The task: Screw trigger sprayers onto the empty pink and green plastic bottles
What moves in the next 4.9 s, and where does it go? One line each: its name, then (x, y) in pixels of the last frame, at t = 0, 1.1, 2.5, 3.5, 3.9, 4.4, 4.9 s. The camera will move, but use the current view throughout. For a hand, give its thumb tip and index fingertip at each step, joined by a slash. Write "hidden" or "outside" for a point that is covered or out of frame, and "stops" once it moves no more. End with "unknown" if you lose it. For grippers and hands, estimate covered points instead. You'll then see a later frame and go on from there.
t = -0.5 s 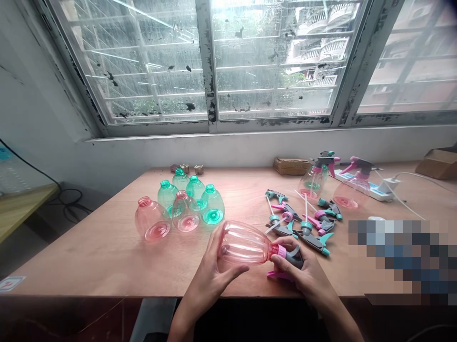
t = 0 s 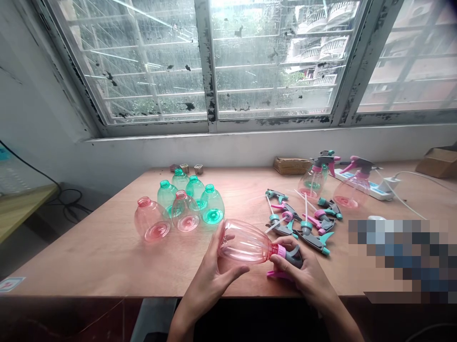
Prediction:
left hand: (246, 264)/(225, 222) (240, 256)/(227, 221) (244, 260)/(224, 219) (239, 257)/(226, 221) (238, 256)/(220, 222) (241, 260)/(224, 220) (244, 262)/(220, 219)

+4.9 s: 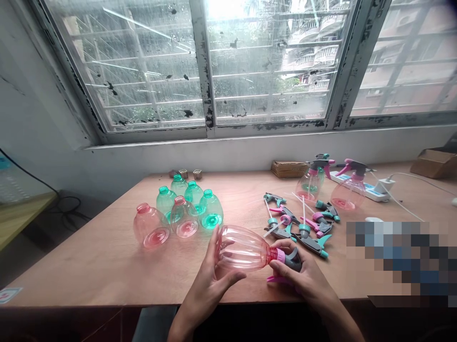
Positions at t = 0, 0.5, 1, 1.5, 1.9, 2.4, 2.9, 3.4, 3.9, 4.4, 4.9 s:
left hand: (243, 267)/(219, 224) (240, 265)/(223, 225) (243, 269)/(224, 225) (248, 278)/(221, 224) (239, 265)/(223, 226) (241, 266)/(225, 226) (243, 267)/(223, 225) (244, 273)/(220, 226) (243, 271)/(220, 225) stops

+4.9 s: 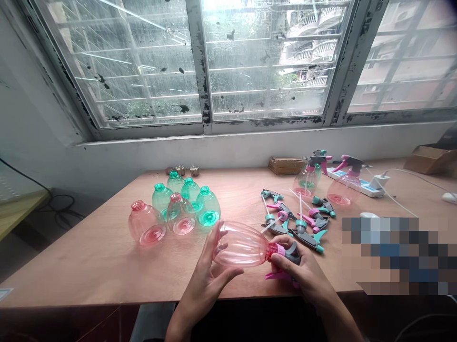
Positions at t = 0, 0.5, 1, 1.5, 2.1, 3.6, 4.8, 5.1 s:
grey and pink trigger sprayer: (288, 256) (287, 257) (287, 257) (287, 256) (288, 255) (289, 256) (288, 266) (289, 268)
left hand: (239, 264)/(220, 222) (240, 264)/(220, 223) (243, 268)/(219, 221) (238, 262)/(223, 222) (232, 253)/(224, 223) (232, 255)/(224, 224) (236, 262)/(224, 227) (239, 276)/(223, 227)
right hand: (270, 254)/(271, 247) (269, 256)/(270, 249) (269, 255)/(270, 249) (270, 254)/(269, 247) (272, 251)/(271, 246) (272, 251)/(273, 247) (275, 253)/(274, 260) (280, 241)/(275, 256)

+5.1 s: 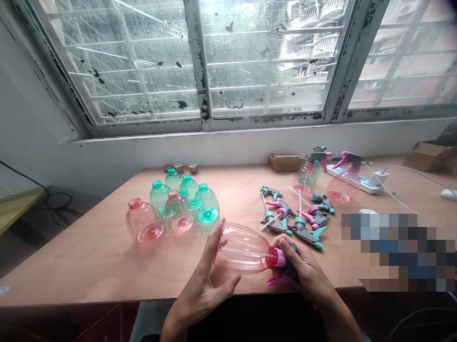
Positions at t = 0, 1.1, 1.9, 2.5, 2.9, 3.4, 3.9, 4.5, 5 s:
pink translucent plastic bottle: (243, 249) (243, 254) (242, 248) (250, 271) (243, 258) (265, 177) (278, 173) stops
grey and pink trigger sprayer: (288, 265) (289, 266) (287, 265) (295, 272) (292, 256) (284, 156) stops
green translucent plastic bottle: (206, 205) (206, 205) (206, 205) (206, 205) (206, 205) (206, 205) (206, 205) (206, 205) (214, 219)
left hand: (237, 274)/(221, 225) (241, 281)/(223, 223) (242, 272)/(224, 223) (246, 278)/(231, 235) (215, 272)/(213, 230) (241, 246)/(253, 228) (281, 281)/(281, 260) (290, 272)/(285, 241) (232, 203)/(218, 178)
right hand: (279, 238)/(274, 253) (282, 238)/(274, 253) (281, 237)/(272, 251) (289, 239)/(274, 255) (287, 246)/(272, 241) (287, 154)/(287, 156) (282, 159)/(286, 157) (287, 159)/(288, 152) (280, 156)/(278, 137)

